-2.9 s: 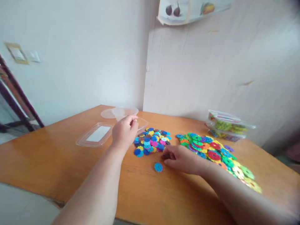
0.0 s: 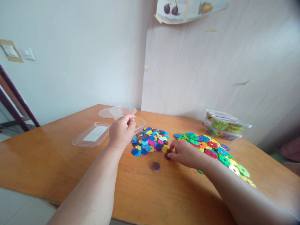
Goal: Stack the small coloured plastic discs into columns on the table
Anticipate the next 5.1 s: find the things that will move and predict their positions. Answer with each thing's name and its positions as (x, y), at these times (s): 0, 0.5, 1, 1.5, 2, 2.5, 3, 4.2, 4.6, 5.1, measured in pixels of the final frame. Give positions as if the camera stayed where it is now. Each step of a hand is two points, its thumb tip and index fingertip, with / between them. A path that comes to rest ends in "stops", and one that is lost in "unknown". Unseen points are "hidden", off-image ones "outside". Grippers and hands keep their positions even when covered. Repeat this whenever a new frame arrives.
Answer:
brown plastic disc: (168, 153) (167, 156) (160, 161) (156, 166) (156, 166) (156, 166) (156, 166) (156, 166) (156, 166) hidden
brown plastic disc: hidden hidden hidden hidden (167, 157) (162, 162) (163, 162) (162, 160) (159, 164) (157, 167)
left hand: (133, 121)/(134, 118) (133, 121)/(135, 118) (133, 121)/(135, 118) (133, 121)/(135, 118) (134, 121)/(135, 118) (133, 121)/(135, 119) (134, 121)/(136, 119) (156, 170)/(150, 161) (146, 160)/(148, 157) (142, 145)/(140, 145)
right hand: (168, 157)/(171, 153) (167, 157)/(171, 153) (161, 166)/(160, 162) (168, 158)/(167, 153) (170, 159)/(169, 157) (164, 161)/(164, 158) (167, 165)/(166, 163) (166, 165)/(164, 162) (161, 170)/(162, 166) (170, 151)/(167, 150)

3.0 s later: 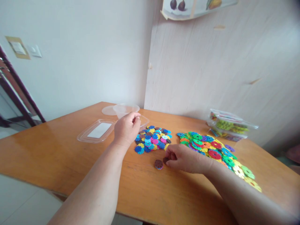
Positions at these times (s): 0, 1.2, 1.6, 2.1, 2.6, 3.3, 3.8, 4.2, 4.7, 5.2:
brown plastic disc: (166, 160) (165, 158) (161, 162) (159, 164) (159, 164) hidden hidden hidden hidden hidden
dark blue plastic disc: hidden hidden (162, 145) (162, 145) (162, 145) (160, 164) stops
left hand: (138, 118)/(140, 116) (159, 168)/(153, 159) (149, 157)/(151, 154) (145, 142)/(143, 143) (142, 134)/(140, 135) (146, 136)/(145, 138) (146, 136)/(146, 138) (147, 134)/(145, 136) stops
right hand: (170, 163)/(169, 162) (169, 163)/(167, 160) (164, 167)/(165, 164) (173, 149)/(170, 149) (162, 150)/(162, 143) (165, 168)/(162, 165) (166, 170)/(162, 167) (171, 150)/(170, 149) (166, 150)/(169, 149) (165, 157)/(166, 151)

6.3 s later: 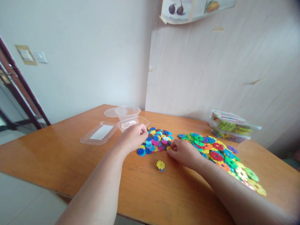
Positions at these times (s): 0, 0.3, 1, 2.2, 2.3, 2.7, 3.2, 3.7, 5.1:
yellow plastic disc: (169, 149) (165, 156) (160, 165) (160, 165) (160, 165) hidden hidden hidden hidden
pink plastic disc: hidden hidden (161, 149) (162, 150) (162, 157) (160, 165) (160, 165) (160, 165) hidden
light blue plastic disc: hidden hidden hidden hidden hidden (162, 148) (162, 148) (162, 161) (160, 163)
right hand: (170, 151)/(173, 152) (168, 160)/(168, 157) (167, 150)/(163, 144) (163, 154)/(161, 151) (164, 162)/(161, 158) (163, 168)/(161, 159) (164, 153)/(161, 147) (163, 167)/(161, 162) (168, 147)/(170, 146)

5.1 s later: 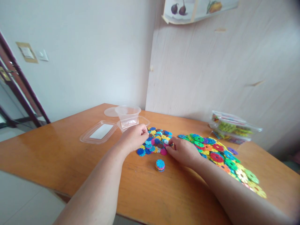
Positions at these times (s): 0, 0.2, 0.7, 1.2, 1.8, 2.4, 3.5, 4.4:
magenta plastic disc: hidden hidden (167, 146) (161, 161) (160, 164) (160, 164) hidden hidden
pink plastic disc: (164, 151) (164, 151) (164, 151) (164, 152) (164, 153) (165, 153) (160, 163) (160, 163)
brown plastic disc: hidden hidden hidden hidden hidden hidden (162, 147) (164, 155)
right hand: (168, 147)/(170, 146) (167, 145)/(171, 147) (167, 147)/(169, 146) (164, 166)/(161, 163) (166, 157)/(168, 154) (166, 157)/(168, 155) (163, 150)/(160, 147) (164, 152)/(163, 161)

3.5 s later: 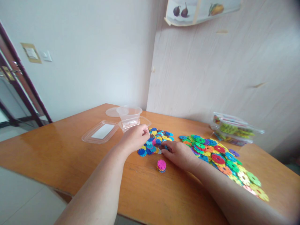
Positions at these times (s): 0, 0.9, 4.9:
brown plastic disc: (163, 148) (165, 156) (160, 163)
right hand: (164, 151)/(161, 147) (165, 153)/(164, 161) (160, 150)/(166, 157)

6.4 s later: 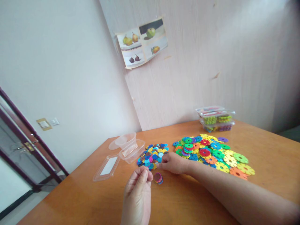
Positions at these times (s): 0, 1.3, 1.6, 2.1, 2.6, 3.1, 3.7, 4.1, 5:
brown plastic disc: hidden hidden hidden (167, 158) (168, 158) (168, 158) (162, 177) stops
left hand: (145, 172)/(146, 172) (138, 166)/(145, 166) (128, 154)/(129, 158) (125, 146)/(126, 155) (126, 147)/(127, 150) (127, 147)/(127, 150) (128, 147)/(129, 150) stops
right hand: (158, 166)/(165, 169) (159, 167)/(167, 168) (163, 156)/(168, 160) (168, 160)/(170, 158) (169, 163)/(171, 161) (169, 163)/(169, 161) (162, 180)/(161, 174) (163, 182)/(162, 178) (166, 165)/(171, 164)

